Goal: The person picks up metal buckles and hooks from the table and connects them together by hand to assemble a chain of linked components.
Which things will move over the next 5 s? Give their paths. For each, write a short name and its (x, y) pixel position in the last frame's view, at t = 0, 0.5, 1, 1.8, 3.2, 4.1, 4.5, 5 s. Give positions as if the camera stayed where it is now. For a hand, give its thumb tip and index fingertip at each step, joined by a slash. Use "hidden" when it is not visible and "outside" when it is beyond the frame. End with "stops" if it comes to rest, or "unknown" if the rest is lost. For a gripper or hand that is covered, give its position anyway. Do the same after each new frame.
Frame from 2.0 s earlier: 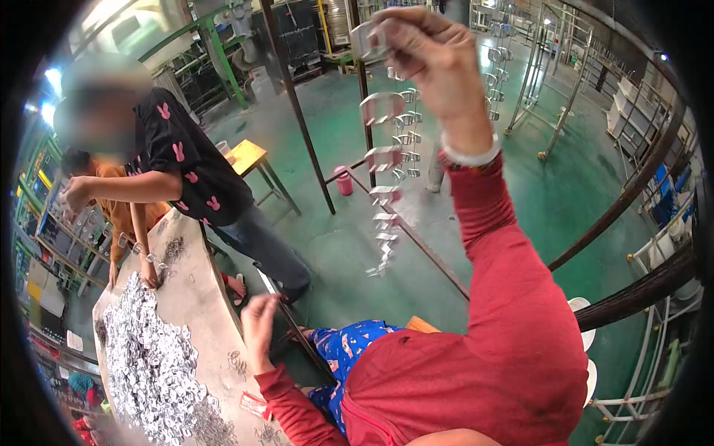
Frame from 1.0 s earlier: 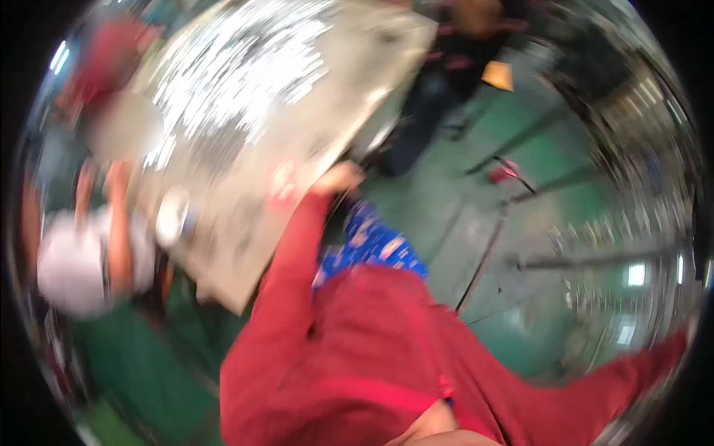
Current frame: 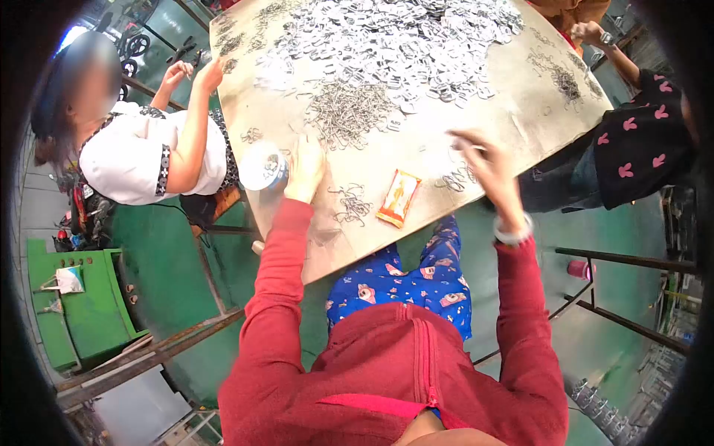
short chain of metal buckles and hooks: hidden (396, 125) (411, 139) (401, 171) (487, 201) (487, 230) stops
left hand: (318, 146)/(312, 137) (314, 133)/(312, 131) (374, 149)/(375, 146) (398, 165)/(402, 162) (420, 149)/(416, 141) (483, 236)/(485, 229) (462, 229)/(465, 224) (464, 238)/(467, 232)
right hand: (466, 148)/(461, 137) (394, 123)/(402, 114) (419, 137)/(415, 130) (428, 129)/(423, 133) (501, 208)/(504, 198) (489, 239)/(493, 233) (444, 103)/(436, 96) (438, 109)/(438, 103)

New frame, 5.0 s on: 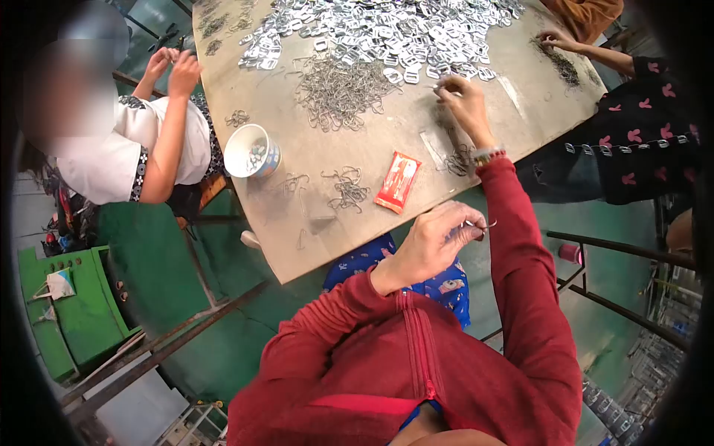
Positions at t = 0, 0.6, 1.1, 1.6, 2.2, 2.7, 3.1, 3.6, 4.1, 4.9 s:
short chain of metal buckles and hooks: (496, 224) (495, 224) (480, 197) (487, 219) (492, 241) (504, 235) (466, 250) (483, 247) hidden hidden
silver metal buckle: (440, 91) (502, 206) (498, 201) (510, 219) (516, 227) (519, 217) (490, 229) hidden hidden hidden
left hand: (475, 231)/(478, 225) (491, 230)/(491, 225) (437, 146)/(433, 127) (401, 78)/(390, 79) (350, 159)/(349, 155) (364, 98)/(364, 93) (468, 213)/(472, 204) (483, 244)/(484, 236) (436, 243)/(434, 237) (448, 282)/(447, 282)
right hand: (441, 90)/(440, 84) (512, 222)/(517, 207) (505, 213)/(513, 204) (517, 229)/(525, 215) (527, 236)/(533, 223) (528, 226)/(535, 213) (497, 241)/(504, 227) (483, 245)/(490, 238) (376, 112)/(374, 106) (475, 137)/(470, 129)

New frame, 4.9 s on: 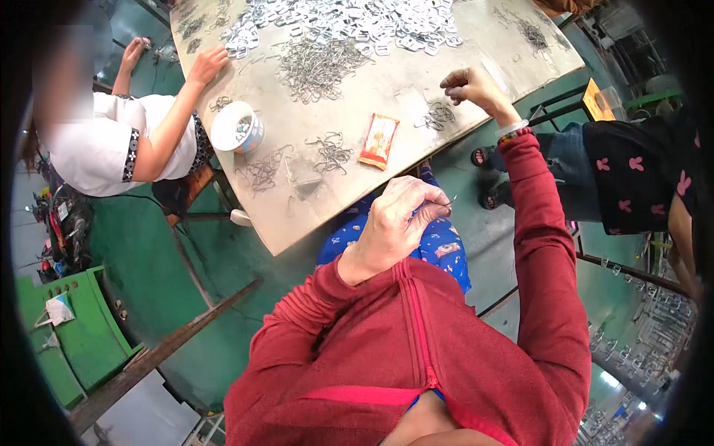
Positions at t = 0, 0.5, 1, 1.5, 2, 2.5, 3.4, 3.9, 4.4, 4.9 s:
short chain of metal buckles and hooks: hidden hidden hidden (466, 163) (446, 154) (450, 167) (484, 172) hidden hidden hidden
silver metal buckle: hidden (436, 50) (443, 65) (474, 148) (464, 146) (466, 152) hidden hidden hidden hidden
left hand: (438, 205)/(437, 202) (455, 200)/(453, 194) (466, 187)/(466, 178) (463, 171)/(460, 165) (334, 86)/(338, 83) (297, 64)/(295, 63) (471, 167)/(470, 158) (440, 178)/(437, 169) (428, 158)/(425, 147) (443, 180)/(441, 173)
right hand: (447, 91)/(441, 85) (437, 49)/(447, 50) (447, 69)/(443, 59) (488, 160)/(489, 147) (473, 156)/(475, 147) (476, 159)/(477, 149) (477, 170)/(480, 165) (343, 20)/(324, 10) (362, 18)/(349, 10) (419, 45)/(410, 34)

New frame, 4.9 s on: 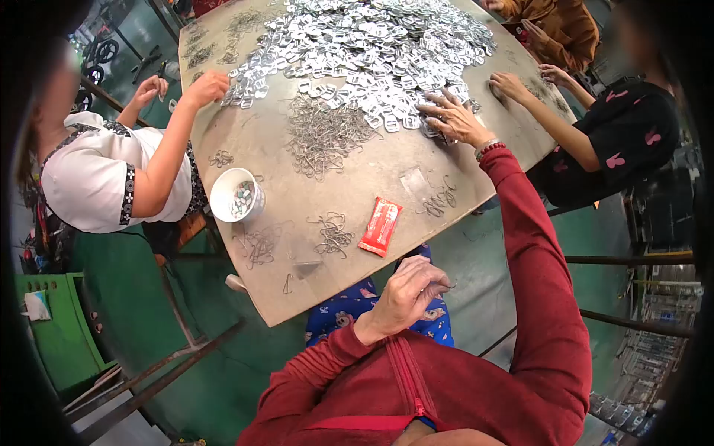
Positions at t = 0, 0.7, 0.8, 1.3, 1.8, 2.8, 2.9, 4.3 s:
short chain of metal buckles and hooks: hidden hidden hidden (467, 264) (484, 236) (474, 283) (470, 278) (483, 263)
silver metal buckle: hidden (421, 125) (438, 148) (482, 244) (491, 234) (484, 273) (483, 272) hidden
left hand: (443, 286)/(443, 282) (448, 276)/(450, 274) (450, 273)/(453, 271) (464, 255)/(464, 249) (417, 131)/(419, 128) (477, 280)/(478, 273) (476, 275)/(479, 268) (477, 266)/(474, 260)
right hand: (428, 122)/(420, 107) (421, 134)/(420, 124) (441, 157)/(440, 141) (493, 254)/(495, 245) (499, 242)/(501, 234) (484, 278)/(487, 270) (482, 278)/(486, 271) (497, 259)/(500, 248)

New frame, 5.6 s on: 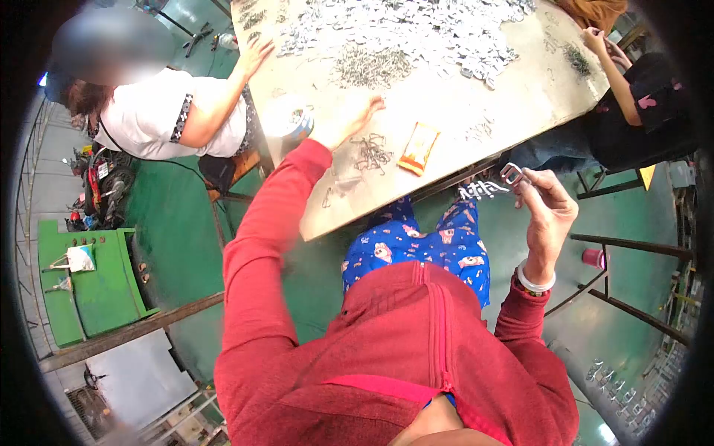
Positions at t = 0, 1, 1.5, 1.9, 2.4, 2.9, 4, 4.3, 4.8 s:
short chain of metal buckles and hooks: (483, 190) (493, 177) (487, 193) (493, 192) (502, 184) hidden (474, 185) (479, 181) (469, 195)
silver metal buckle: hidden hidden hidden hidden hidden (499, 87) (504, 166) (508, 162) (490, 168)
left hand: (382, 106)/(377, 105) (416, 79)/(424, 80) (497, 159)/(499, 154) (509, 174)/(510, 168) (501, 175)/(504, 173) (492, 170)/(496, 166) (374, 93)/(374, 90) (364, 69)/(363, 70) (460, 146)/(462, 144)
right hand: (522, 183)/(524, 172) (525, 172)/(525, 163) (509, 180)/(508, 171) (513, 182)/(517, 174) (534, 142)/(527, 141) (504, 79)/(503, 83) (516, 175)/(519, 167) (521, 172)/(525, 159) (499, 176)/(501, 166)

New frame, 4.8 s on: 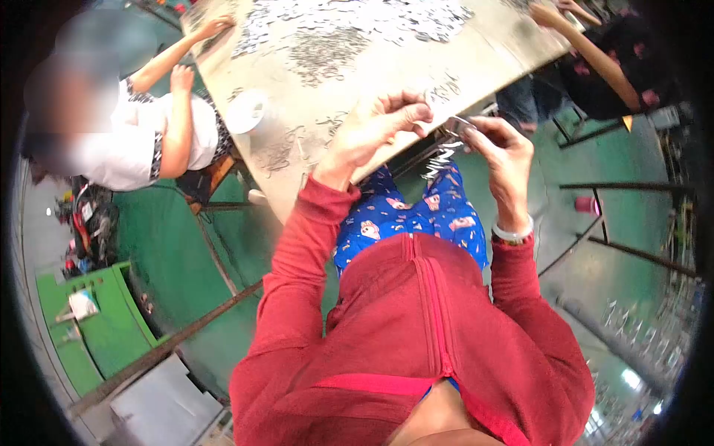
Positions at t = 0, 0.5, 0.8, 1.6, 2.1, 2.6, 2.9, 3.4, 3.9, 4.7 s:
short chain of metal buckles and hooks: (442, 156) (451, 136) (449, 123) (466, 113) (431, 147) (433, 149) (440, 166) (438, 182) (442, 145) (468, 160)
silver metal buckle: hidden hidden hidden (467, 101) (457, 121) (455, 128) (463, 139) (464, 160) (459, 143) (475, 126)
left hand: (422, 108)/(424, 107) (449, 120)/(449, 116) (444, 118)/(446, 117) (458, 122)/(457, 118) (364, 90)/(359, 78) (321, 77)/(320, 72) (311, 71)/(309, 68) (412, 83)/(413, 81) (334, 79)/(324, 85) (377, 47)/(374, 45)
right hand: (468, 132)/(469, 121) (471, 119)/(468, 115) (459, 47)/(454, 32) (477, 113)/(474, 90) (466, 130)/(465, 115) (468, 137)/(467, 124) (474, 150)/(473, 136) (474, 168)/(473, 157) (469, 150)/(470, 138) (489, 131)/(487, 117)

